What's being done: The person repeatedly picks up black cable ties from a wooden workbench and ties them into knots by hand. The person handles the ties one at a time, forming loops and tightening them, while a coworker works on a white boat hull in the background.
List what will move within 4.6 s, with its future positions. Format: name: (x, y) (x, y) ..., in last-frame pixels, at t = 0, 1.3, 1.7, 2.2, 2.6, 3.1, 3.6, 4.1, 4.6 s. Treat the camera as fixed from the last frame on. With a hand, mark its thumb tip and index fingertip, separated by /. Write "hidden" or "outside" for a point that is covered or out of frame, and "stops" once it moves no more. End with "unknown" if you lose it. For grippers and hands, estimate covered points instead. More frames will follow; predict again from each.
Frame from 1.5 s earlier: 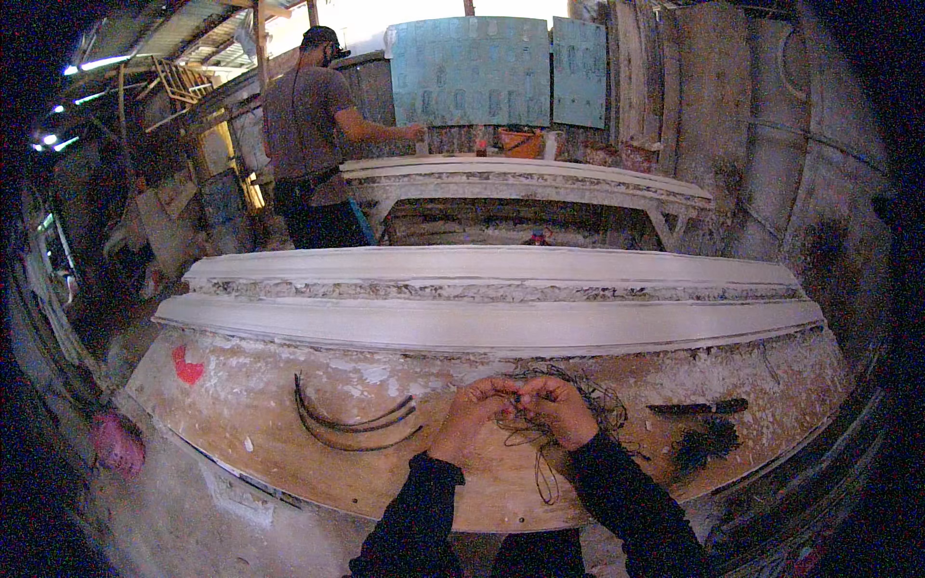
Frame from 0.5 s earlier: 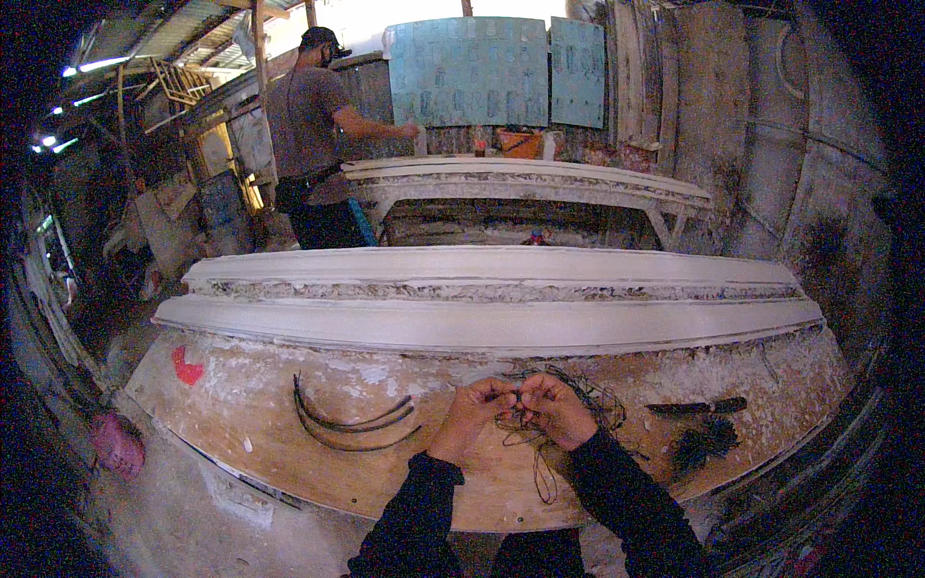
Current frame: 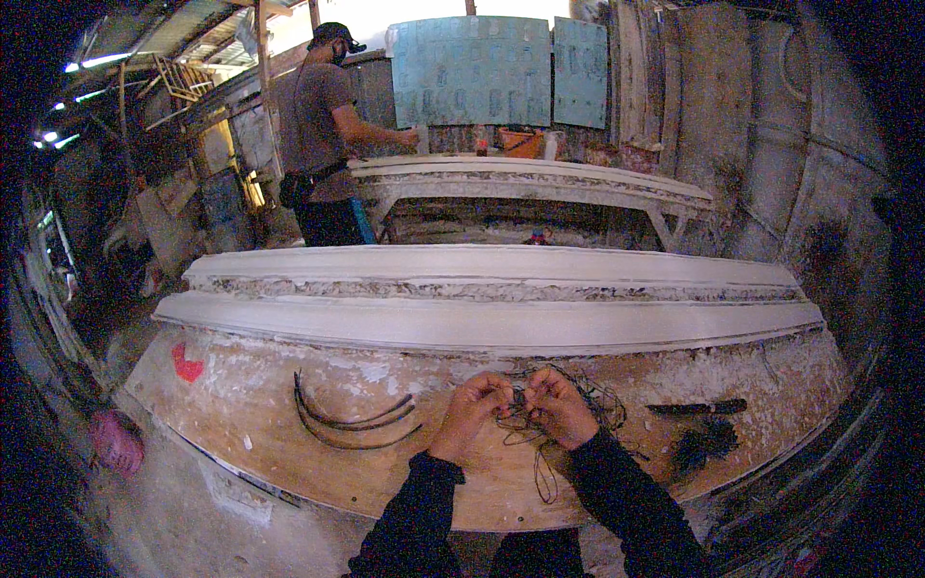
thin black plastic strand: (519, 394) (520, 395) (519, 395) (510, 386) (527, 380) (508, 374) (504, 379) (538, 391) (493, 381)
left hand: (507, 391)/(508, 390) (513, 398)/(515, 396) (510, 398)/(511, 394) (512, 394)/(511, 382) (529, 412)/(526, 377) (479, 377)/(477, 368) (483, 379)/(479, 379) (526, 423)/(520, 423) (466, 369)/(462, 373)
right hand: (527, 393)/(534, 387) (521, 401)/(535, 398) (524, 403)/(542, 398) (514, 410)/(514, 388) (536, 384)/(536, 380) (549, 376)/(546, 368) (534, 396)/(532, 384) (549, 375)/(559, 354) (528, 402)/(524, 397)

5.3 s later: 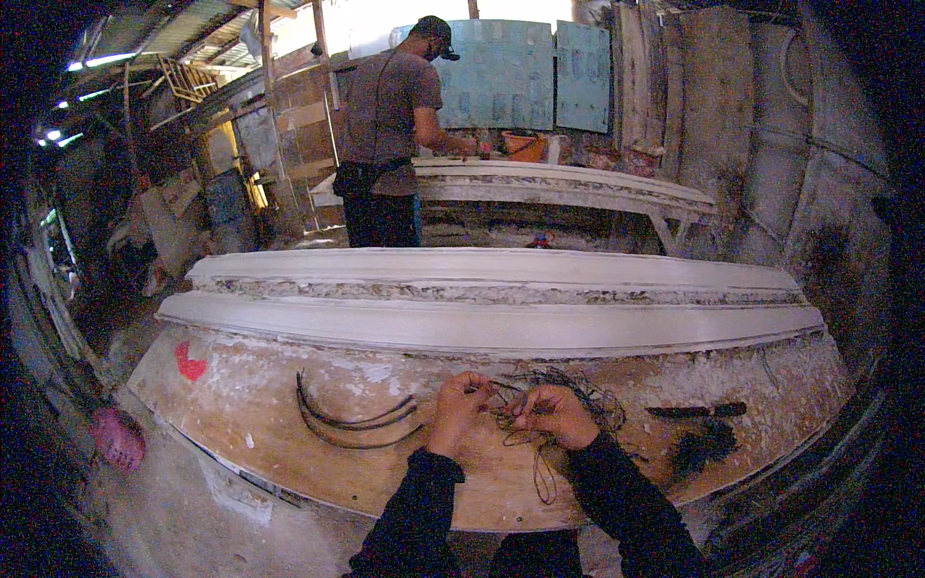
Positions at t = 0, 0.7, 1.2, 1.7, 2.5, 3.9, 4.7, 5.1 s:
thin black plastic strand: (504, 394) (529, 389) (484, 401) (511, 377) (512, 377) (538, 388) (483, 395) (496, 403)
left hand: (490, 385)/(490, 385) (520, 412)/(510, 416) (465, 378)/(468, 375) (500, 386)/(499, 388) (489, 381)/(481, 388) (529, 417)/(529, 419) (465, 370)/(461, 373) (487, 385)/(486, 381)
right hand: (518, 425)/(523, 417) (552, 379)/(556, 375) (509, 432)/(502, 425) (526, 402)/(531, 399) (545, 382)/(545, 381) (551, 375)/(560, 374) (508, 426)/(501, 420) (510, 432)/(506, 425)

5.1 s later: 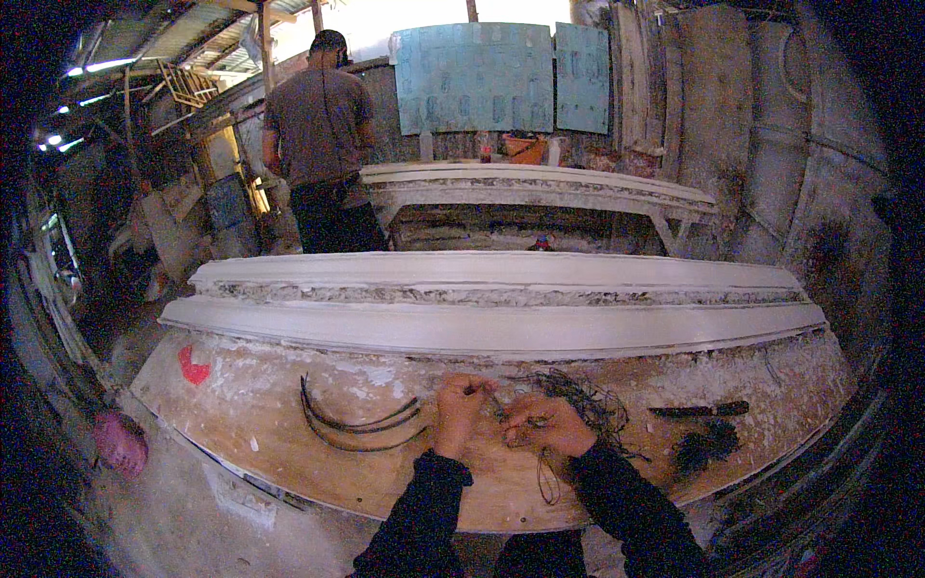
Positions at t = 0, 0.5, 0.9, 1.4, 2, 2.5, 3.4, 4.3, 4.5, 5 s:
thin black plastic strand: (499, 405) (534, 390) (543, 389) (523, 378) (488, 400) (518, 385) (537, 388) (492, 406) (494, 406) (520, 392)
left hand: (490, 387)/(489, 383) (530, 410)/(526, 411) (553, 430)/(548, 432) (505, 386)/(499, 388) (477, 379)/(473, 379) (503, 392)/(499, 387) (537, 429)/(535, 428) (483, 381)/(476, 385) (484, 387)/(484, 389) (506, 397)/(502, 395)
right hand: (513, 434)/(509, 427) (546, 385)/(556, 385) (559, 372)/(557, 369) (550, 375)/(552, 372) (510, 435)/(500, 425) (529, 404)/(539, 401) (550, 385)/(555, 382) (512, 443)/(504, 437) (513, 444)/(509, 436) (528, 407)/(537, 404)

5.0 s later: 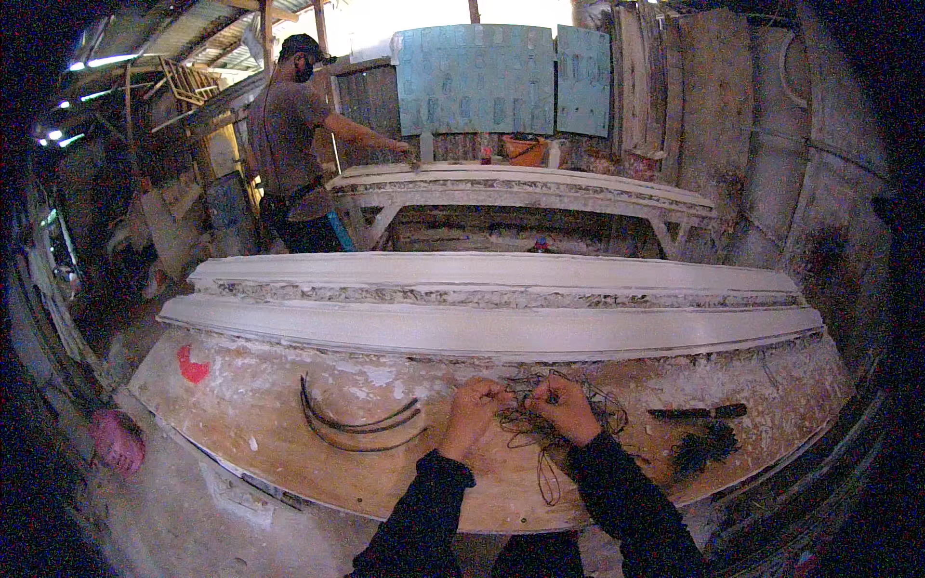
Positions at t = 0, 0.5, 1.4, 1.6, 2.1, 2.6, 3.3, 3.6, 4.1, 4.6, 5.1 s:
thin black plastic strand: (520, 393) (540, 391) (512, 377) (504, 380) (492, 392) (487, 393) (493, 384) (506, 386) hidden hidden hidden
long curved black plastic strip: (347, 448) (347, 448) (347, 448) (347, 448) (347, 448) (347, 448) (347, 448) (347, 448) (347, 448) (348, 449) (421, 428)
left hand: (507, 398)/(502, 396) (544, 427)/(539, 425) (479, 378)/(480, 376) (468, 373)/(471, 372) (460, 370)/(461, 372) (455, 370)/(454, 368) (454, 366)/(455, 370) (476, 372)/(479, 373) (494, 381)/(497, 375) (376, 448)/(379, 435) (423, 440)/(426, 432)
right hand: (529, 408)/(537, 405) (553, 381)/(556, 377) (544, 384)/(547, 385) (533, 396)/(535, 394) (519, 421)/(517, 422) (509, 425)/(515, 420) (513, 418)/(519, 386) (521, 409)/(520, 384) (583, 384)/(571, 373) (578, 386)/(566, 370) (539, 390)/(538, 383)

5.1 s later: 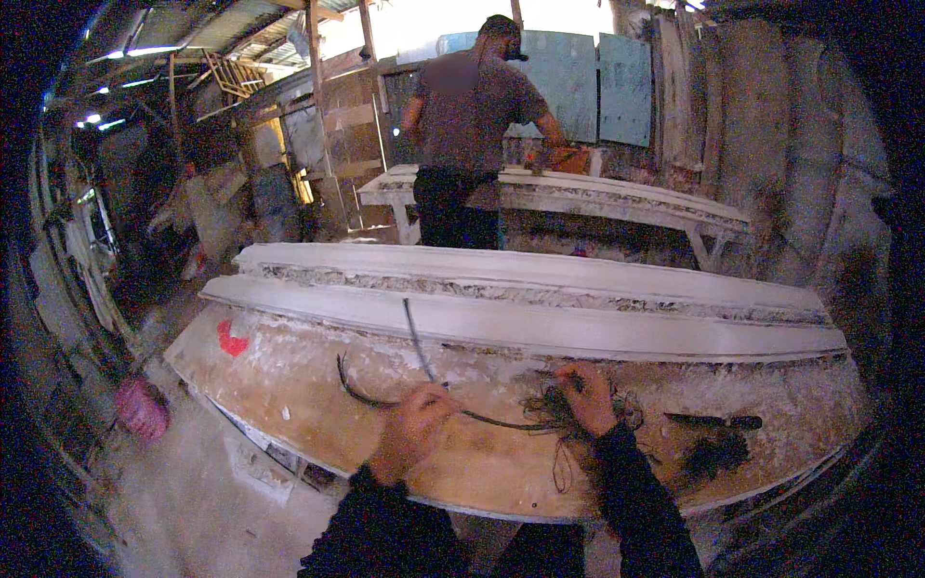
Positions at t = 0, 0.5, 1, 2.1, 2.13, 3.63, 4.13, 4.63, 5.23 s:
long curved black plastic strip: (448, 405) (546, 382) (540, 395) stops
left hand: (448, 418)/(452, 409) (539, 394)/(541, 382) (538, 390)/(541, 388) (528, 389)/(533, 390) (528, 389)/(533, 389) (535, 398)/(536, 393) (535, 394)/(534, 388) stops
right hand: (562, 383)/(562, 377) (549, 396)/(549, 383) (545, 398)/(549, 392) (542, 398)/(546, 392) (542, 398)/(546, 392) (538, 407)/(543, 403) (541, 401)/(544, 395) stops

